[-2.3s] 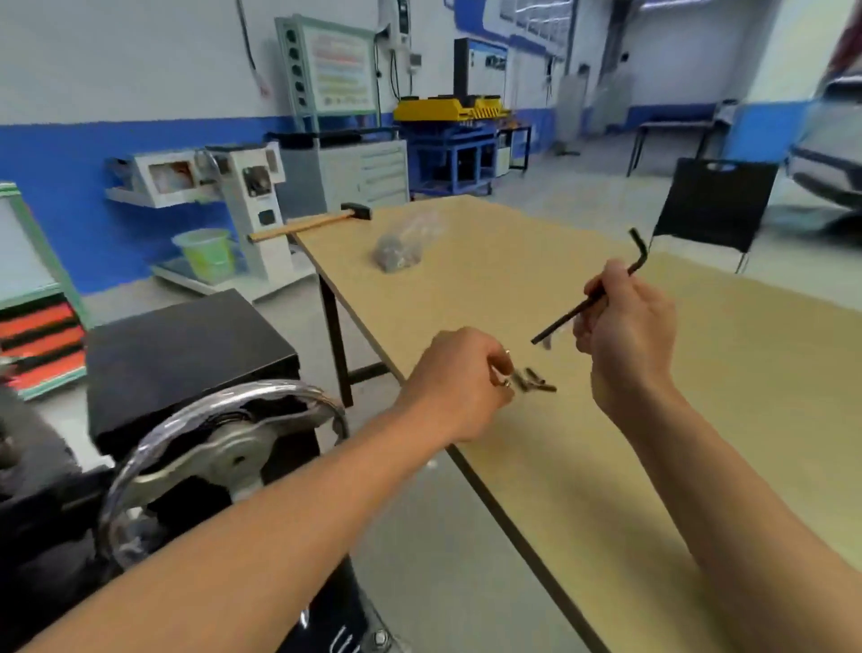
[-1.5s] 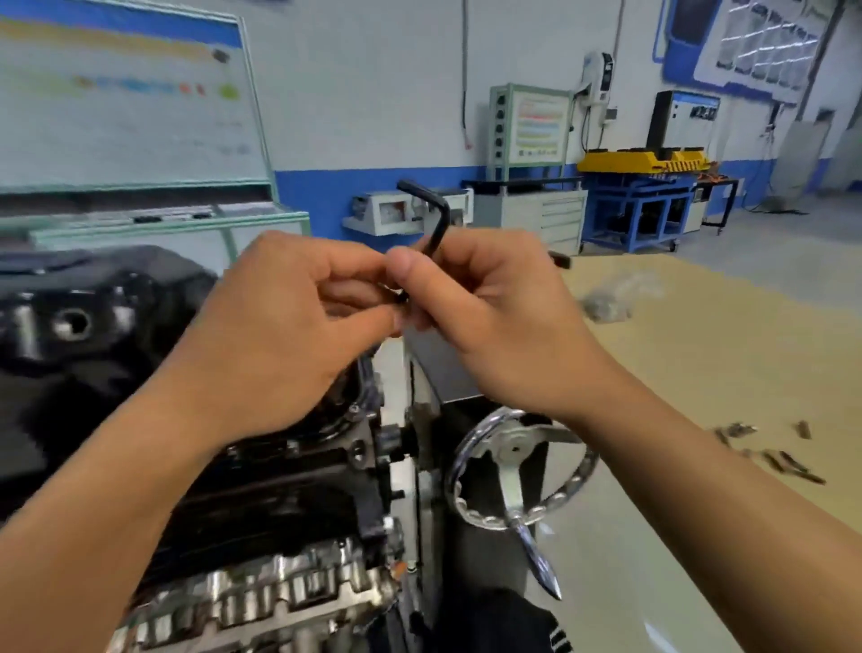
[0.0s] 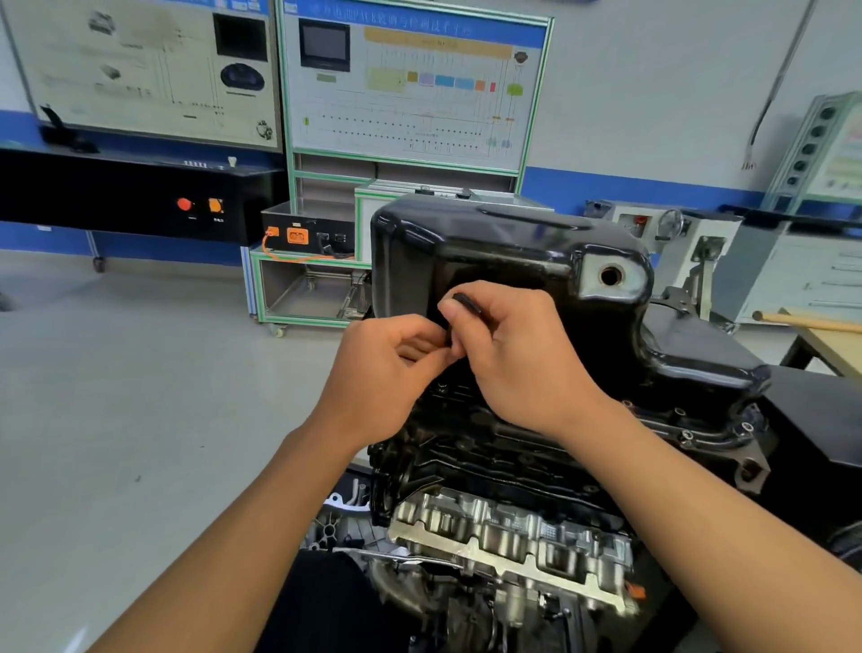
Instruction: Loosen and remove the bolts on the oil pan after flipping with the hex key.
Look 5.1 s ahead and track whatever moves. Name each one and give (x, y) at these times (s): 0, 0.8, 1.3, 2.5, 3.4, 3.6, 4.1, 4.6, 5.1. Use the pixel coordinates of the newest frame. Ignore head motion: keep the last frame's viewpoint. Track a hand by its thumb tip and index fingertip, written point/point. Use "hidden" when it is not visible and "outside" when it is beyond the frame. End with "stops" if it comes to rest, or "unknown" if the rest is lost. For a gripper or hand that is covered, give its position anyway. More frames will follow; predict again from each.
black L-shaped hex key: (461, 307) (451, 327) (457, 317) (458, 319) (445, 324) (461, 316) (456, 317) (461, 312) (467, 320)
left hand: (457, 348)/(465, 344) (452, 361)/(476, 340) (457, 356)/(473, 336) (456, 349)/(474, 351) (464, 351)/(448, 354) (452, 350)/(472, 341) (454, 348)/(468, 348) (454, 349)/(469, 341) (458, 355)/(474, 345)
right hand: (451, 303)/(452, 337) (434, 335)/(428, 344) (448, 330)/(440, 344) (445, 328)/(443, 361) (445, 330)/(441, 337) (459, 328)/(445, 340) (453, 326)/(443, 349) (456, 322)/(436, 328) (450, 324)/(440, 331)

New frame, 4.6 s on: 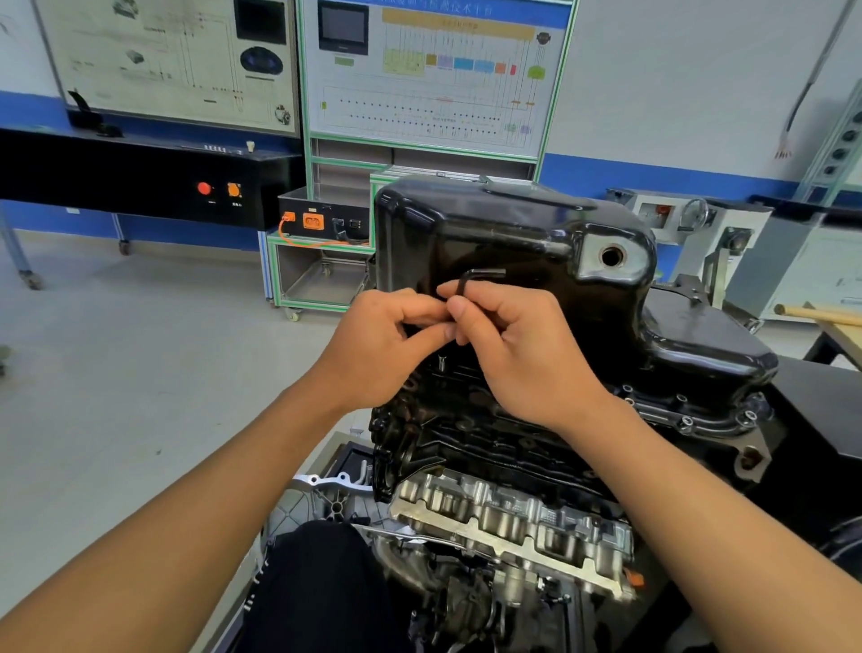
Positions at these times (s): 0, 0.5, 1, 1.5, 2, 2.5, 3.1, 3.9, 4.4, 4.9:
left hand: (453, 327)/(468, 320) (457, 333)/(473, 324) (456, 327)/(469, 318) (456, 340)/(457, 347) (458, 331)/(445, 334) (460, 330)/(450, 333) (439, 351)/(444, 352) (461, 317)/(456, 314) (451, 358)/(447, 349) (452, 314)/(463, 297)
right hand: (455, 300)/(435, 306) (449, 302)/(439, 309) (454, 297)/(450, 320) (456, 303)/(450, 318) (445, 307)/(445, 320) (443, 300)/(444, 315) (443, 294)/(440, 317) (456, 285)/(453, 312) (454, 284)/(448, 315) (447, 289)/(440, 303)

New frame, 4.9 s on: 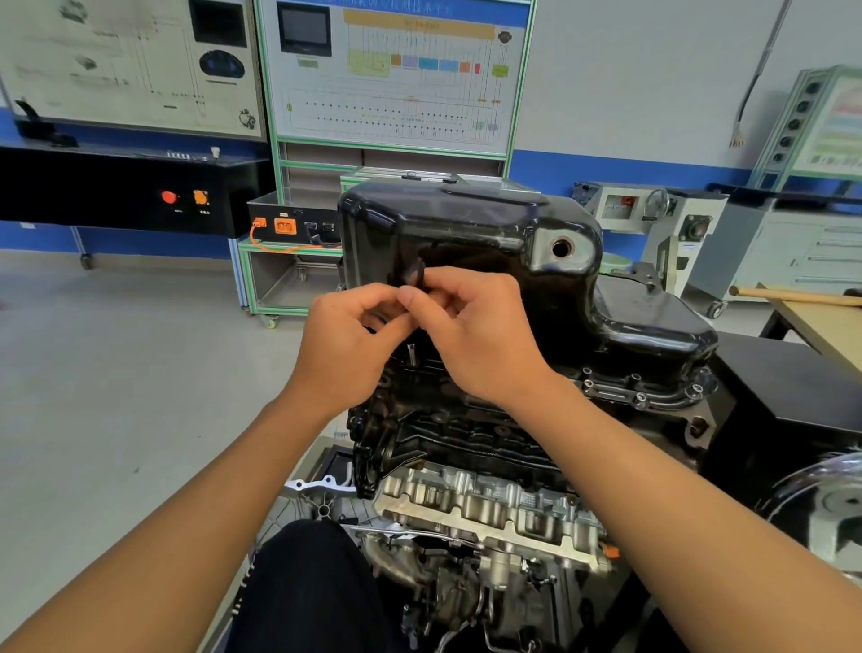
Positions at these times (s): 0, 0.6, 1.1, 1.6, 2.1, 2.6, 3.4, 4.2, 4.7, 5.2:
black L-shaped hex key: (418, 280) (438, 286) (801, 237) outside outside outside (506, 293) (491, 305) (504, 305) (509, 319)
small steel oil pan bolt: (412, 354) (508, 330) (627, 299) outside outside hidden hidden hidden hidden hidden
left hand: (417, 311)/(426, 294) (419, 337)/(424, 322) (607, 306)/(617, 281) outside outside outside (492, 329)/(501, 304) (490, 335)/(510, 326) (491, 344)/(501, 333) (494, 348)/(511, 352)
right hand: (410, 287)/(404, 300) (430, 268)/(436, 310) outside/(819, 214) outside outside outside (499, 299)/(496, 320) (481, 320)/(477, 314) (495, 300)/(488, 324) (538, 275)/(497, 352)

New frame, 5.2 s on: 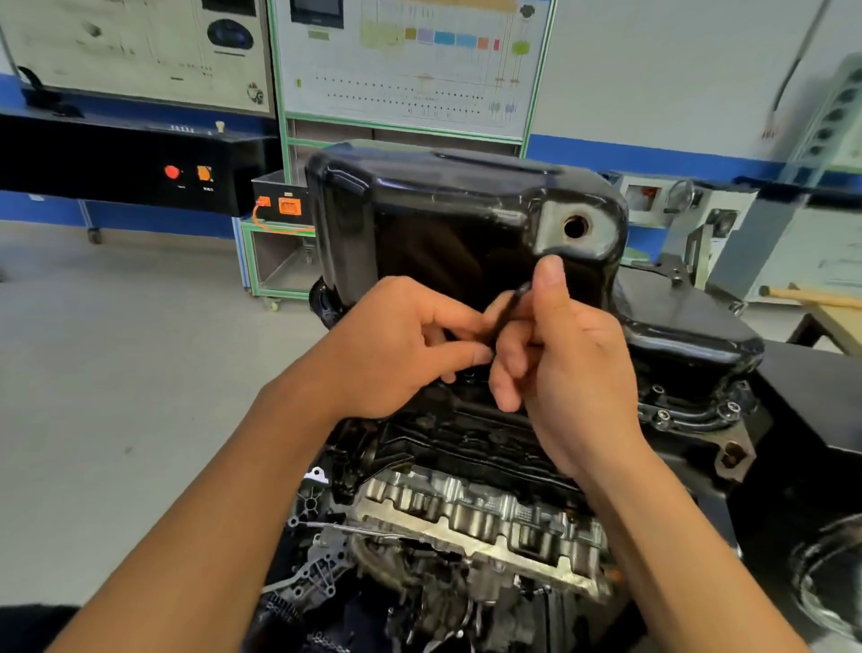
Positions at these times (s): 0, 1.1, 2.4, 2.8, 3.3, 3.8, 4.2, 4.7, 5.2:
black L-shaped hex key: (506, 314) (502, 296) (496, 293) (503, 297) (502, 291) (506, 291) (516, 293) (504, 289) (508, 287)
left hand: (487, 349)/(507, 355) (491, 335)/(507, 341) (484, 334)/(505, 320) (493, 343)/(518, 339) (491, 334)/(515, 315) (496, 327)/(507, 309) (501, 328)/(512, 313) (504, 329)/(502, 328) (499, 321)/(501, 316)
right hand: (545, 259)/(490, 354) (484, 306)/(473, 298) (487, 312)/(477, 324) (494, 307)/(475, 315) (497, 304)/(481, 306) (497, 306)/(496, 313) (490, 298)/(493, 306) stops

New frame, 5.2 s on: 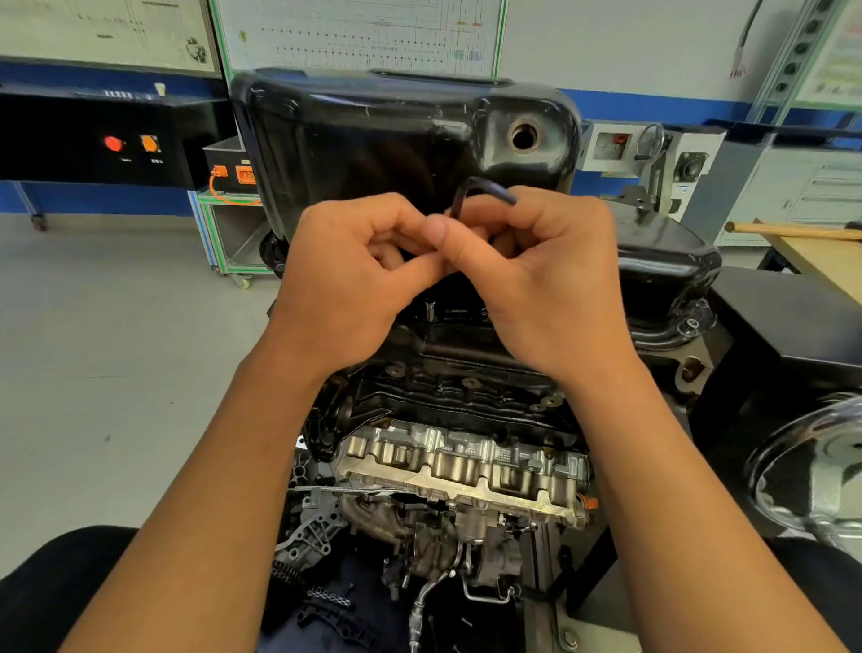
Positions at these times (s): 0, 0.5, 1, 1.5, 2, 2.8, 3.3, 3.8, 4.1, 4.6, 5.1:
black L-shaped hex key: (457, 209) (459, 210) (457, 206) (454, 213) (464, 209) (467, 217) (535, 186) outside hidden hidden outside
small steel oil pan bolt: (431, 311) (430, 311) (430, 310) (429, 310) (429, 310) (448, 292) (459, 281) outside outside outside hidden
left hand: (451, 248)/(451, 240) (449, 252)/(464, 237) (450, 253)/(455, 245) (456, 248)/(447, 253) (459, 247)/(462, 253) (462, 289)/(450, 275) (458, 259)/(472, 248) outside outside outside outside
right hand: (437, 222)/(440, 227) (440, 220)/(441, 229) (440, 224)/(436, 228) (433, 225)/(434, 234) (441, 222)/(434, 227) (446, 221)/(434, 242) (541, 157)/(514, 183) outside unknown

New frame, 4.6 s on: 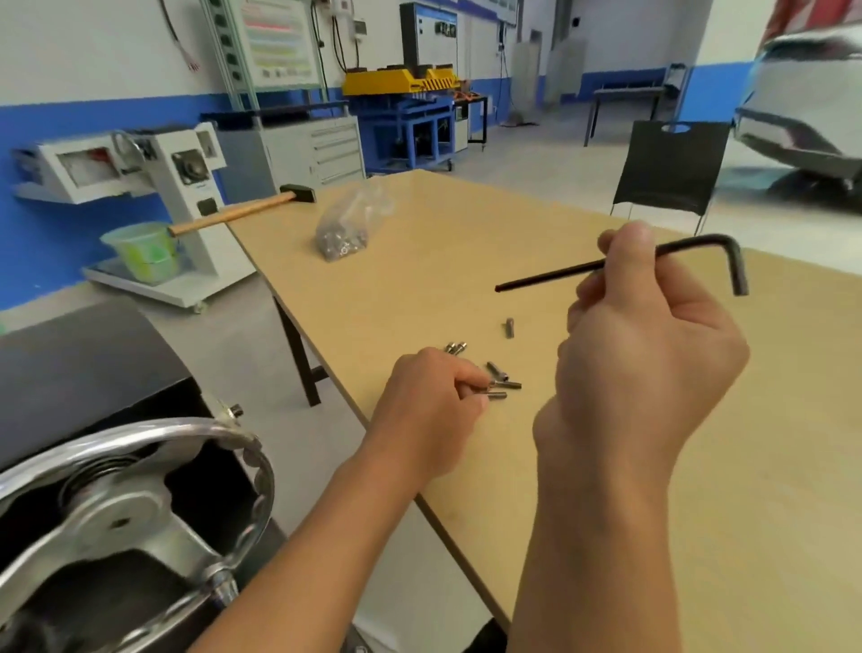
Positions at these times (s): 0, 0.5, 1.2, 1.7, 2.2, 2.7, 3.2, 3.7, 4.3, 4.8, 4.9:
black L-shaped hex key: (613, 263) (322, 306) hidden hidden hidden hidden hidden hidden hidden hidden hidden
left hand: (471, 391)/(490, 391) (196, 343)/(235, 313) unknown
right hand: (638, 226)/(588, 279) (299, 263)/(290, 315) unknown

